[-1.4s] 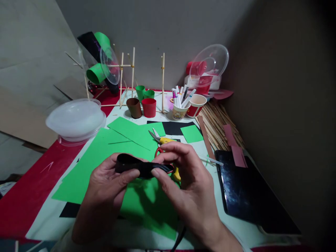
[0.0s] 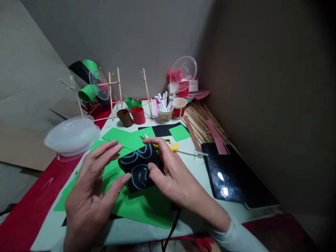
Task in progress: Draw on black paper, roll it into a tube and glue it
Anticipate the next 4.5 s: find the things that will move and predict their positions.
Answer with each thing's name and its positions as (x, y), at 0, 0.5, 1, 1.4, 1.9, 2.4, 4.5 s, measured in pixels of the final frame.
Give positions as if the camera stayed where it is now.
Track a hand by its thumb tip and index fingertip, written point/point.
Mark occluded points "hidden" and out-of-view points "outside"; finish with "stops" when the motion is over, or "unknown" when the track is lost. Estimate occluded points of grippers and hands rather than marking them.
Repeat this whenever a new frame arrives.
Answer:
black paper tube with blue drawings: (141, 168) (136, 167) (140, 163) (140, 168) (139, 169) (136, 170) (77, 189)
red-handled scissors: (146, 138) (146, 138) (146, 138) (146, 138) (146, 138) (146, 138) (150, 150)
left hand: (128, 172)/(124, 147) (130, 164)/(129, 151) (133, 177)/(130, 164) (133, 183)/(135, 174) (134, 186)/(138, 177) (130, 173)/(136, 167) (75, 192)/(78, 183)
right hand: (151, 165)/(143, 144) (141, 169)/(141, 140) (147, 161)/(147, 137) (147, 161)/(145, 137) (145, 164)/(138, 142) (140, 168)/(134, 144) (157, 156)/(159, 153)

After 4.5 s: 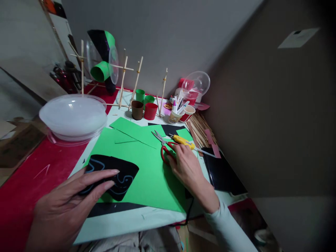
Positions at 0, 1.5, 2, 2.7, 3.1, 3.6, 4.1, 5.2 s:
black paper tube with blue drawings: (110, 178) (169, 159) (167, 160) (152, 156) (149, 155) (151, 157) (149, 158) (151, 159)
red-handled scissors: (165, 147) (195, 152) (190, 150) (194, 158) (186, 163) (185, 164) stops
left hand: (106, 181)/(111, 171) (165, 162)/(162, 153) (162, 165)/(164, 155) (155, 159)/(158, 150) (150, 158)/(153, 151) (150, 160)/(156, 153) (150, 160)/(153, 153) (150, 161)/(157, 152)
right hand: (172, 153)/(172, 150) (186, 154)/(184, 145) (181, 155)/(180, 146) (188, 160)/(185, 161) (184, 175)/(178, 169) (186, 181)/(183, 175) (184, 182)/(180, 175) (182, 173)/(183, 180)

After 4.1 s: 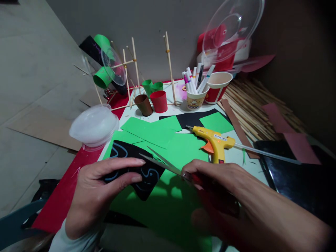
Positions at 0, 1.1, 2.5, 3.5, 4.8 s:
black paper tube with blue drawings: (134, 169) (138, 170) (137, 172) (148, 181) (154, 188)
red-handled scissors: (196, 182) (196, 185) (198, 188) (195, 189) (196, 194)
left hand: (139, 170)/(137, 162) (142, 171)/(142, 160) (140, 171)/(141, 163) (151, 183)/(153, 174) (159, 189)/(161, 187)
right hand: (194, 212)/(185, 197) (188, 196)/(192, 208) (192, 198)/(202, 216) (184, 196)/(193, 208) (191, 194)/(189, 207)

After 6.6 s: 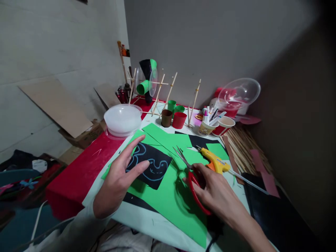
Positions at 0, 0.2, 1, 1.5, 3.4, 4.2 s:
black paper tube with blue drawings: (149, 165) (144, 166) (154, 162) (155, 188) (153, 172) (158, 170)
red-handled scissors: (191, 174) (188, 173) (196, 197) outside (244, 225) (233, 198)
left hand: (150, 158)/(144, 137) (142, 157)/(140, 144) (152, 165)/(156, 154) (154, 219)/(149, 168) (131, 166)/(158, 157) (149, 182)/(172, 158)
right hand: (187, 178)/(190, 176) (185, 177)/(188, 174) (196, 203)/(196, 184) (173, 244)/(181, 212) (242, 222)/(245, 223) (234, 200)/(237, 198)

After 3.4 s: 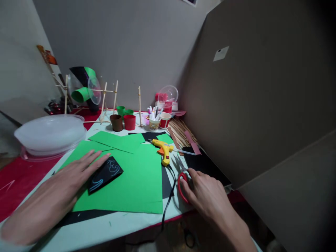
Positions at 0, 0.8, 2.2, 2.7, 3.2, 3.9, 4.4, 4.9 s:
black paper tube with blue drawings: (105, 175) (112, 173) (128, 137) (119, 142) (120, 144) (119, 147) (119, 147) (123, 146)
red-handled scissors: (182, 178) (179, 165) (176, 162) stops
left hand: (74, 181)/(107, 157) (102, 188)/(125, 155) (113, 139)/(116, 143) (120, 147)/(121, 144) (110, 138)/(117, 143) (111, 140)/(115, 142) (120, 147)/(123, 143) (125, 151)/(126, 143)
right hand: (183, 179)/(187, 180) (179, 169)/(182, 166) (136, 143)/(133, 146) (134, 148)/(130, 148) (133, 152)/(128, 156) (130, 156)/(128, 159) (127, 157)/(129, 158) (130, 156)/(131, 157)

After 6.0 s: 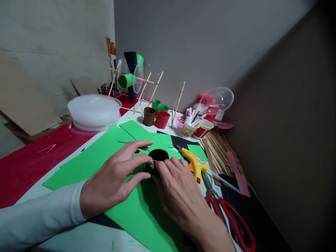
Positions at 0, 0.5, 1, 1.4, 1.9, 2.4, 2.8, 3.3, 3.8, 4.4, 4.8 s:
black paper tube with blue drawings: (158, 160) (152, 161) (153, 161) (149, 161) (153, 161) (146, 158) (145, 158) (147, 160) (150, 165) (152, 164) (150, 174)
left hand: (149, 171)/(155, 168) (148, 164)/(148, 171) (151, 166)/(151, 163) (147, 165)/(148, 168) (147, 172)/(155, 140) (153, 171)/(147, 130) (155, 169)/(146, 132) (155, 170)/(147, 134) (150, 172)/(154, 146) (152, 170)/(155, 153) (140, 183)/(149, 158)
right hand: (161, 177)/(154, 177) (161, 166)/(171, 140) (149, 173)/(153, 148) (151, 173)/(149, 148) (150, 175)/(167, 138) (152, 170)/(161, 144) (153, 168)/(153, 151) (153, 171)/(157, 150) (137, 168)/(150, 141) (138, 166)/(145, 147) (143, 176)/(147, 149)

